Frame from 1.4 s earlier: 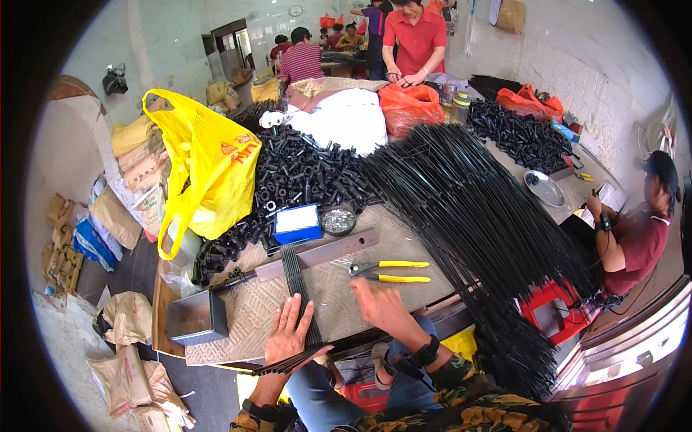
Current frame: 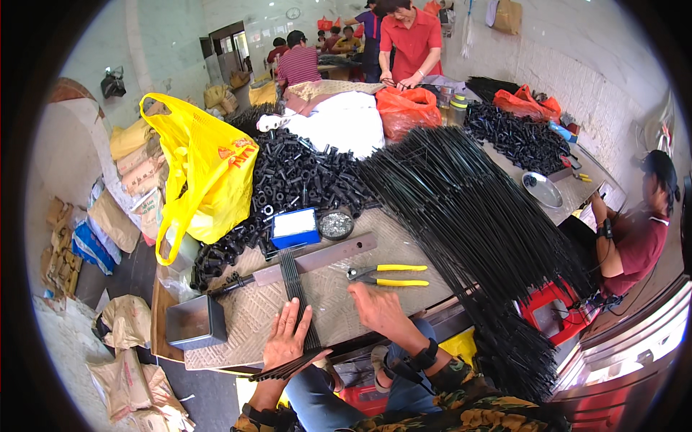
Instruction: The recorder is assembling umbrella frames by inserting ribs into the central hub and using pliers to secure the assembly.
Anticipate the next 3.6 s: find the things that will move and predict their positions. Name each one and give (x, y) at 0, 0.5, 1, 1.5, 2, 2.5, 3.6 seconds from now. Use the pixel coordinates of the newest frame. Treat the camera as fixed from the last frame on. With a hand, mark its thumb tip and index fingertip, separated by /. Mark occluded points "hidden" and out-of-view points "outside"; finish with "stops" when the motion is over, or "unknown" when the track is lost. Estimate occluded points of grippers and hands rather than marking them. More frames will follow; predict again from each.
bundle of black umbrella ribs: (297, 302) (297, 302) (296, 302) (298, 294) (303, 304) (290, 350) (289, 347)
thin metal wire: hidden hidden hidden hidden hidden (310, 358) (300, 330)

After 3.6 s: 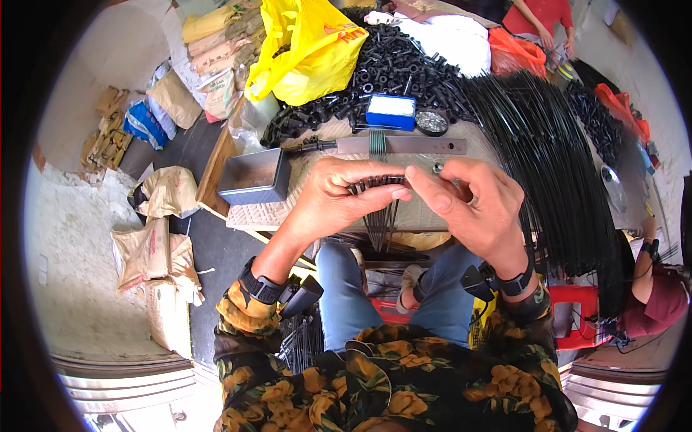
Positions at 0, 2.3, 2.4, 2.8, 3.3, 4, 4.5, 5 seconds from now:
bundle of black umbrella ribs: (378, 200) (447, 292) (415, 254) (377, 246) (394, 257) (395, 260) (396, 286) (401, 287)
thin metal wire: (404, 179) hidden hidden hidden hidden hidden hidden (399, 231)
left hand: (397, 193)/(408, 174) (390, 273)/(368, 251) (352, 234)/(329, 206) (376, 293)/(377, 268) (379, 281)/(377, 276) (337, 253)/(404, 246) (399, 244)/(405, 235) (408, 246)/(415, 243)
right hand: (440, 194)/(417, 174) (595, 373)/(595, 364) (523, 346)/(527, 330) (398, 333)/(384, 324) (389, 300)/(386, 296) (408, 224)/(400, 225) (428, 241)/(408, 247) (417, 237)/(418, 237)

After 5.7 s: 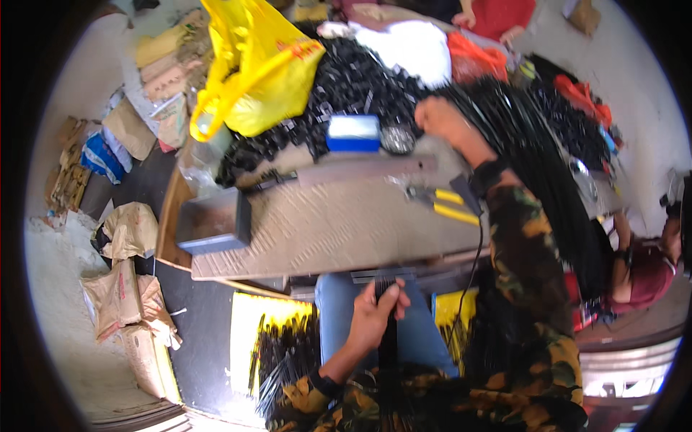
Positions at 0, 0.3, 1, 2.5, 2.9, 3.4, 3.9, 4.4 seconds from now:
bundle of black umbrella ribs: (387, 346) (375, 339) (377, 336) (381, 351) (389, 344) (398, 350) (401, 349) (404, 352)
thin metal wire: (371, 277) (370, 281) (370, 279) (364, 286) (383, 277) (396, 292) (403, 297) (405, 302)
black plastic top hub: hidden hidden hidden (370, 158) (393, 257) (355, 213) (388, 279) (385, 288)
black plastic runner sleeve: hidden hidden (400, 113) (400, 153) (419, 240) (389, 207) (410, 251) (402, 260)
left hand: (389, 289)/(392, 286) (383, 288)/(387, 285) (382, 288)/(386, 286) (363, 294)/(373, 296) (370, 288)/(381, 290) (387, 310)/(385, 305) (394, 312)/(387, 295) (396, 317)/(386, 297)
right hand: (410, 121)/(408, 120) (409, 128)/(412, 126) (405, 120)/(399, 115) (372, 175)/(376, 164) (397, 259)/(387, 250) (362, 210)/(353, 203) (386, 269)/(380, 265) (379, 279)/(384, 271)

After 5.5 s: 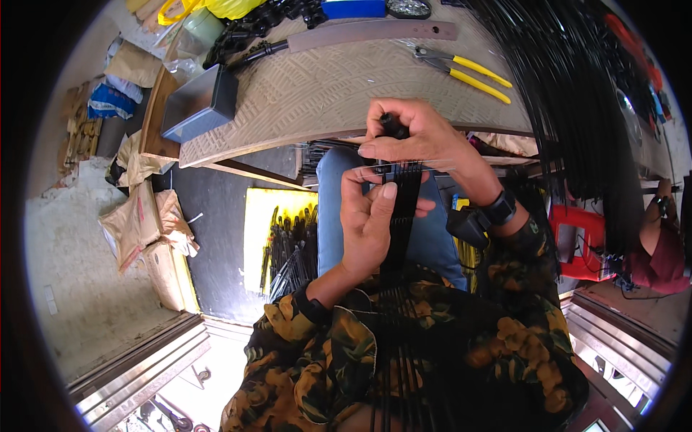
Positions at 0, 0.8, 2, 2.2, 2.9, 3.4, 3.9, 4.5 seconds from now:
bundle of black umbrella ribs: (398, 243) (383, 225) (376, 237) (374, 243) (384, 246) (382, 238) (378, 231) (376, 236)
thin metal wire: (409, 164) hidden (376, 156) (367, 163) (371, 166) (389, 165) (381, 164) (374, 163)
black plastic top hub: (383, 164) hidden (344, 153) (340, 160) (348, 164) (375, 158) (364, 154) (360, 157)
black plastic runner sleeve: (393, 126) hidden (401, 181) (390, 189) (399, 190) (382, 116) (359, 115) (351, 125)
left hand: (390, 186)/(381, 176) (359, 172)/(356, 155) (349, 173)/(344, 164) (342, 178)/(344, 165) (343, 189)/(351, 175) (370, 176)/(377, 160) (365, 175)/(370, 155) (360, 173)/(363, 156)
right hand: (365, 153)/(380, 142) (400, 156)/(386, 140) (362, 180)/(358, 182) (353, 182)/(356, 180) (362, 194)/(371, 187) (363, 92)/(352, 99) (353, 138)/(327, 103) (349, 146)/(320, 117)

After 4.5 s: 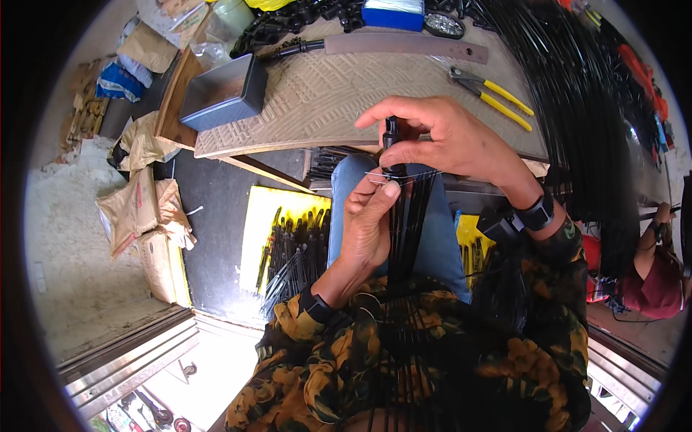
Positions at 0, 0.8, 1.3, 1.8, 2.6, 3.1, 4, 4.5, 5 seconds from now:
bundle of black umbrella ribs: (402, 248) (395, 250) (393, 252) (400, 252) (299, 214) (272, 220) (278, 222) (287, 227) (286, 225)
thin metal wire: (405, 177) (386, 173) (383, 181) (369, 187) (343, 199) (314, 201) (313, 203) (304, 205) (307, 213)
black plastic top hub: (395, 171) (366, 177) (358, 183) (368, 199) (319, 193) (291, 198) (290, 205) (284, 204) (286, 210)
black plastic runner sleeve: (391, 138) (353, 143) (344, 148) (355, 160) (293, 168) (262, 179) (265, 188) (259, 190) (257, 198)
left hand: (392, 186)/(394, 170) (357, 186)/(378, 169) (351, 191)/(374, 170) (356, 206)/(380, 183) (317, 205)/(307, 184) (286, 211)/(277, 195) (285, 211)/(282, 198) (285, 216)/(287, 201) (272, 222)/(288, 202)
right hand: (387, 159)/(362, 126) (386, 196)/(405, 177) (375, 205)/(377, 210) (383, 218)/(368, 218) (332, 212)/(338, 198) (309, 214)/(317, 205) (306, 219)/(319, 204) (307, 217)/(310, 209) (307, 229)/(312, 218)

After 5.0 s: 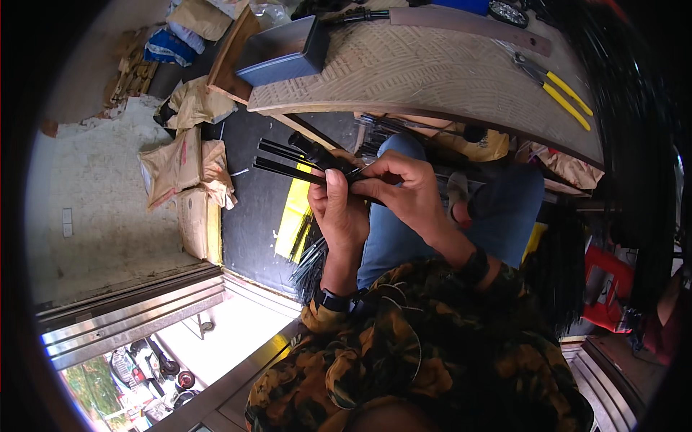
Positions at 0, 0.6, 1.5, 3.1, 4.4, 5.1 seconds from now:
bundle of black umbrella ribs: (335, 181) (326, 186) (330, 188) (367, 164) (405, 182) (392, 174)
thin metal wire: (359, 172) (359, 181) (357, 185) (395, 159) (435, 202) (434, 185)
black plastic top hub: (337, 166) (333, 175) (344, 178) (366, 152) (416, 193) (410, 183)
black plastic runner sleeve: (309, 149) (300, 160) (303, 161) (338, 130) (427, 175) (408, 169)
yellow-handled pliers: (552, 86) (552, 86) (552, 86) (538, 89) (513, 190) (497, 193)
left hand: (321, 175)/(341, 158) (315, 186)/(349, 170) (320, 192)/(355, 170) (400, 158)/(384, 129) (430, 201)/(421, 181) (429, 192)/(424, 172)
right hand: (357, 189)/(363, 179) (355, 196)/(366, 186) (362, 199)/(368, 186) (532, 92)/(533, 88) (534, 176)/(533, 149) (504, 168)/(506, 154)

